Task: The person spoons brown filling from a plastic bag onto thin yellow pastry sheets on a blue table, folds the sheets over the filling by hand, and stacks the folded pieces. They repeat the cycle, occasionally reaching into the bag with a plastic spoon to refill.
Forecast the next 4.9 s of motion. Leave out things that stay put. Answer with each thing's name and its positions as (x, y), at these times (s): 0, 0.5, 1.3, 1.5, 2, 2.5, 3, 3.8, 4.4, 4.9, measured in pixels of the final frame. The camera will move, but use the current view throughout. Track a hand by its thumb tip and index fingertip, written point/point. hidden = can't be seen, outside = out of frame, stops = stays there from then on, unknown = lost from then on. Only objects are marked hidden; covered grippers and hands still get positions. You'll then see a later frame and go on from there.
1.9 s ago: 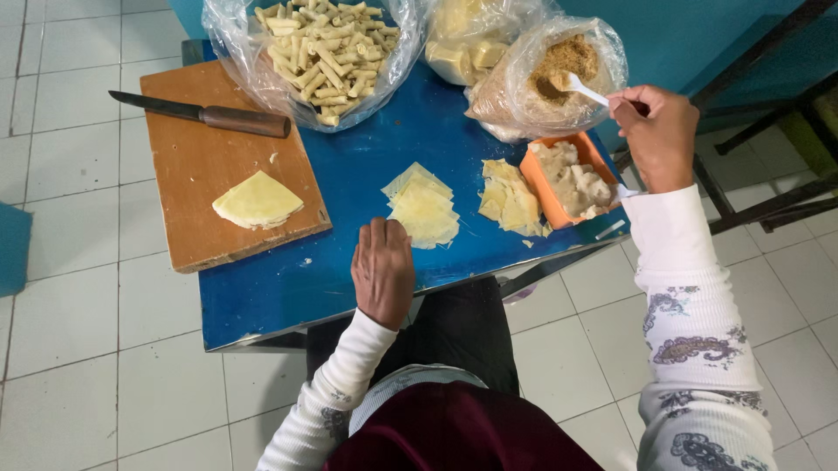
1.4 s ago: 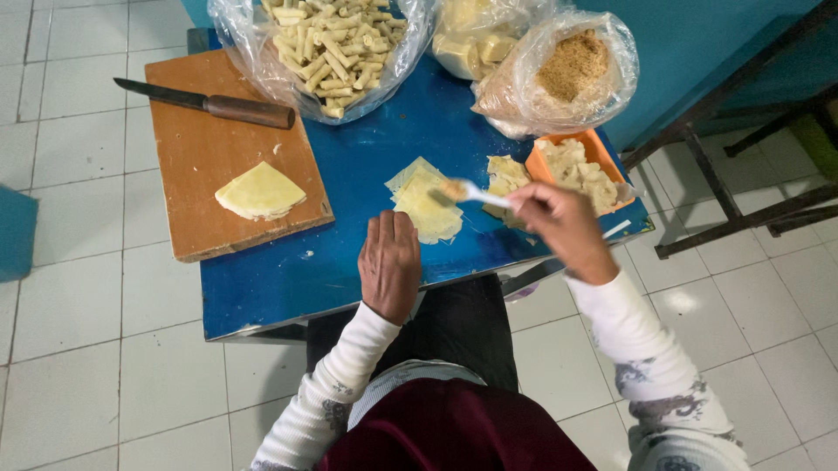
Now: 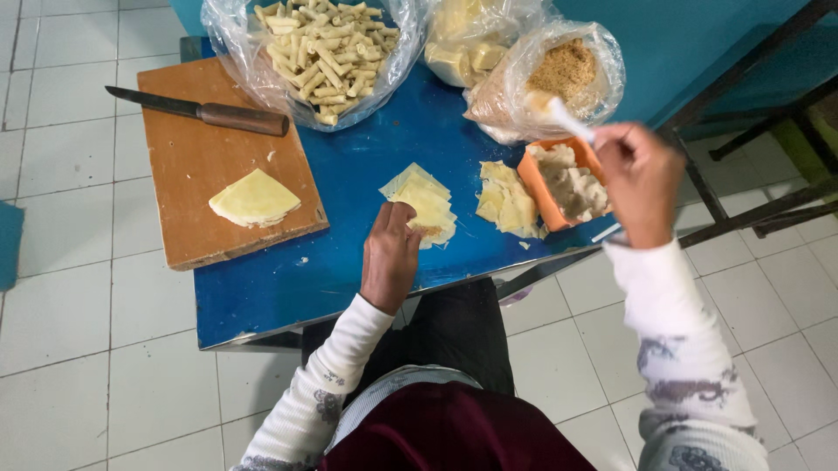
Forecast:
thin yellow pastry sheet: (427, 217) (427, 217) (423, 218) (421, 219) (421, 216) (420, 214) (422, 211) (422, 210) (418, 204) (418, 189)
left hand: (420, 232)/(412, 213) (422, 254)/(419, 224) (421, 259)/(420, 225) (422, 259)/(420, 226) (426, 261)/(421, 227) (427, 261)/(421, 231) (416, 221)/(415, 219) (417, 214)/(414, 215) (426, 260)/(420, 231) (434, 262)/(424, 231)
right hand: (603, 140)/(598, 132) (459, 230)/(459, 217) (453, 229)/(459, 221) (452, 229)/(446, 219) (452, 239)/(437, 218) (440, 233)/(436, 225) (429, 228)/(428, 220) (429, 229)/(429, 216) (440, 219)/(419, 189) (414, 200)/(392, 158)

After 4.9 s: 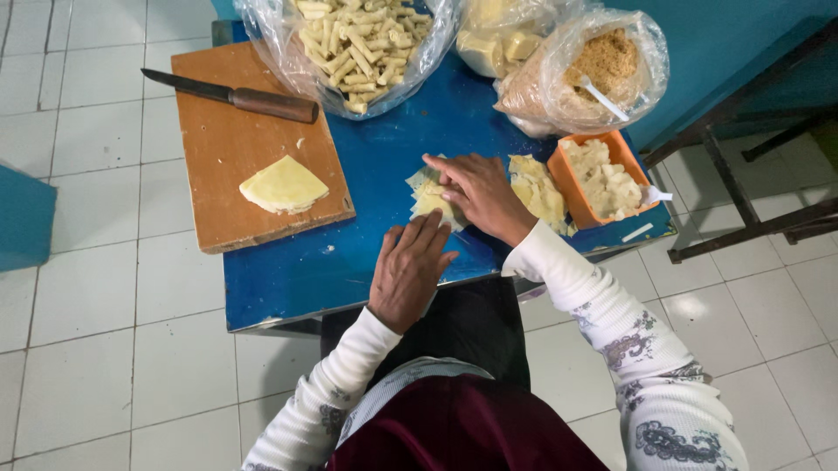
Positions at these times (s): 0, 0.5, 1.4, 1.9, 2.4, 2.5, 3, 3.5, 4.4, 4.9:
white plastic spoon: (600, 97) (600, 97) (599, 96) (536, 142) (462, 208) (459, 209) (476, 205) (592, 77) (591, 94) (591, 94)
left hand: (455, 256)/(446, 225) (457, 256)/(449, 225) (428, 230)/(409, 220) (426, 222)/(419, 218) (421, 223)/(415, 203) (421, 223)/(420, 199) (421, 220)/(421, 187) (421, 214)/(419, 179) (428, 216)/(423, 183) (430, 214)/(429, 180)
right hand: (437, 193)/(418, 149) outside (623, 103)/(623, 96) (569, 163)/(562, 156) (496, 213)/(493, 205) (500, 215)/(490, 205) (517, 212)/(509, 204) (613, 89)/(613, 78) (471, 210)/(480, 204) (468, 210)/(462, 194)

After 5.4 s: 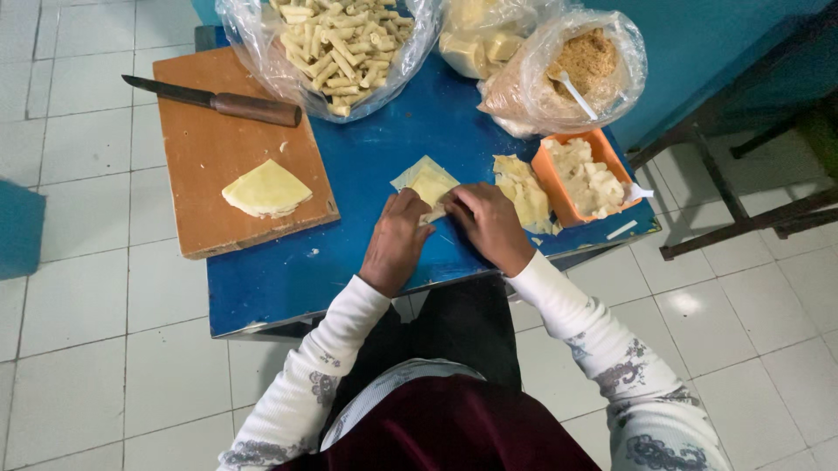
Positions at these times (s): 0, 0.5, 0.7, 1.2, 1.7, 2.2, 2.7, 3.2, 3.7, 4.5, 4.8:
white plastic spoon: (574, 93) (574, 93) (574, 93) (574, 93) (574, 93) (574, 93) (574, 93) (574, 93) (576, 95) (579, 99) (596, 85)
thin yellow pastry sheet: (433, 201) (433, 199) (429, 200) (430, 198) (429, 195) (429, 196) (424, 183) (421, 164) hidden hidden hidden
left hand: (430, 228)/(430, 207) (418, 197)/(426, 195) (423, 208)/(425, 200) (425, 201)/(421, 200) (433, 198)/(426, 196) (423, 198)/(421, 197) (425, 230)/(427, 206) (433, 238)/(432, 208) (437, 242)/(438, 209) (424, 235)/(427, 212) (405, 215)/(398, 199)
right hand: (447, 207)/(448, 201) (439, 214)/(438, 203) (437, 217)/(437, 205) (434, 217)/(433, 205) (430, 206)/(431, 199) (437, 212)/(430, 197) (438, 188)/(412, 157) (401, 152)/(386, 113) (558, 52)/(555, 40) (595, 101)/(593, 94) (616, 104)/(610, 91)

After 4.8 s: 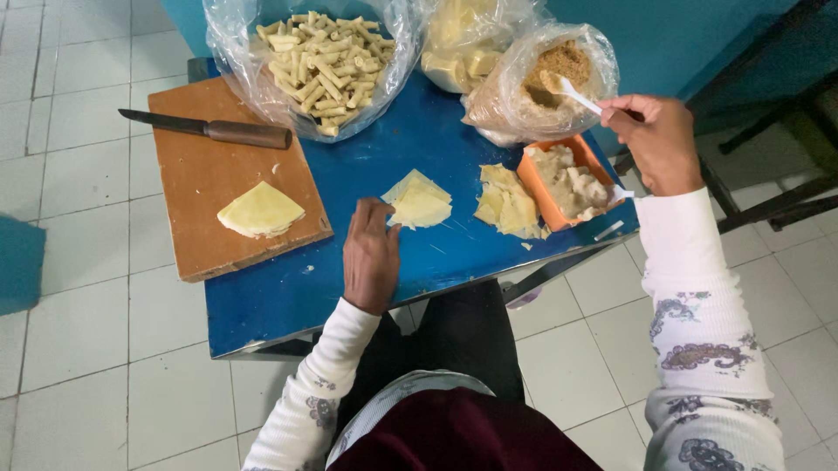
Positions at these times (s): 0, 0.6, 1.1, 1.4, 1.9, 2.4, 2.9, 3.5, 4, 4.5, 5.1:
white plastic spoon: (574, 93) (449, 207) (443, 211) (457, 201) (550, 99) stops
thin yellow pastry sheet: (422, 205) (422, 205) (422, 205) (422, 205) (428, 204) (429, 205) (426, 206) (424, 203) (422, 201) (419, 200) (414, 190)
left hand: (398, 228)/(391, 213) (401, 216)/(395, 214) (402, 208)/(400, 212) (409, 217)/(403, 204) (424, 228)/(415, 199) (431, 228)/(434, 195) (431, 227)/(423, 198) (420, 194)/(421, 192) (422, 199)/(420, 196) (418, 189)/(417, 188) (409, 226)/(416, 200)
right hand: (595, 110)/(590, 98) (481, 213)/(477, 205) (488, 226)/(475, 214) (505, 211)/(495, 202) (527, 140)/(517, 125) (453, 206)/(457, 200) (441, 218)/(438, 208) (429, 203)/(427, 196) (427, 210)/(429, 200) (429, 204)/(428, 194) (431, 187)/(405, 157)

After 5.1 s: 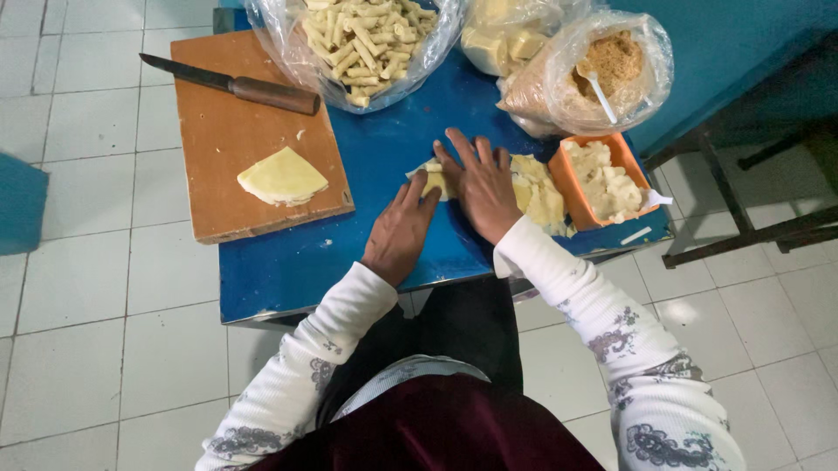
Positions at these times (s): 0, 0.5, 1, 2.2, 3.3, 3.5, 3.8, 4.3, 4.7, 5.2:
white plastic spoon: (598, 93) (598, 93) (598, 93) (598, 93) (609, 81) (608, 106) (618, 93) (491, 170) (450, 213) (448, 217)
thin yellow pastry sheet: (437, 173) (440, 172) (461, 194) hidden hidden hidden hidden hidden hidden hidden
thin yellow pastry sheet: hidden hidden (443, 174) (443, 174) (451, 178) (458, 181) (434, 211) stops
left hand: (426, 209)/(437, 183) (428, 212)/(438, 188) (450, 206)/(449, 175) (408, 200)/(402, 189) (435, 162)/(429, 153) (456, 168)/(443, 158) (421, 209)/(406, 186) (404, 228)/(390, 193) (405, 230)/(403, 202) (401, 223)/(398, 195)
right hand: (453, 172)/(430, 138) (439, 165)/(416, 134) (473, 192)/(464, 165) (408, 34)/outside (634, 93)/(632, 86) (631, 103)/(630, 100) (647, 101)/(645, 94) (537, 182)/(530, 176) (490, 212)/(485, 207) (492, 213)/(488, 207)

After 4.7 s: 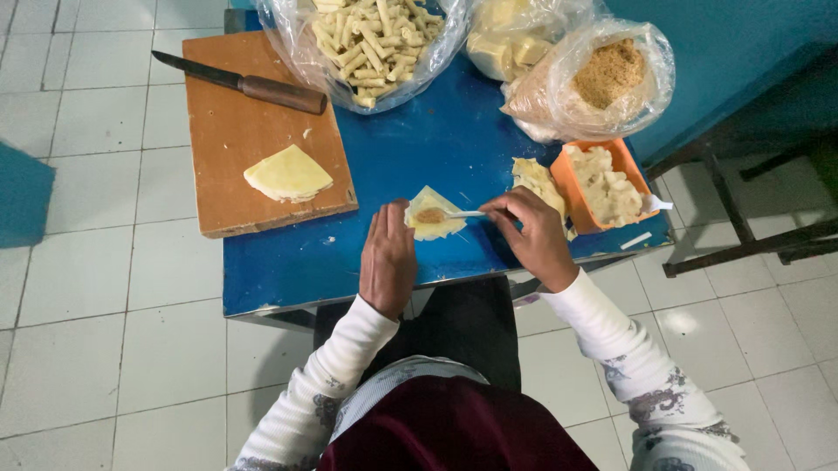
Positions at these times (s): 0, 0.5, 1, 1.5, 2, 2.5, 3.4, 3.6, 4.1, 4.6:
white plastic spoon: (452, 215) (450, 218) (596, 125) (602, 105) stops
left hand: (407, 230)/(406, 203) (403, 223)/(401, 196) (408, 231)/(397, 192) (403, 231)/(397, 192) (408, 230)/(399, 189) (411, 227)/(402, 186) (423, 239)/(421, 207) (423, 238)/(426, 206) (431, 248)/(430, 210) (430, 248)/(427, 216)
right hand: (492, 215)/(487, 209) (493, 216)/(490, 210) (639, 151)/(634, 141) (471, 218)/(469, 207) (462, 228)/(468, 215) (462, 223)/(467, 217) (474, 228)/(462, 209) (465, 226)/(465, 210) (463, 230)/(452, 211) (454, 231)/(445, 222)

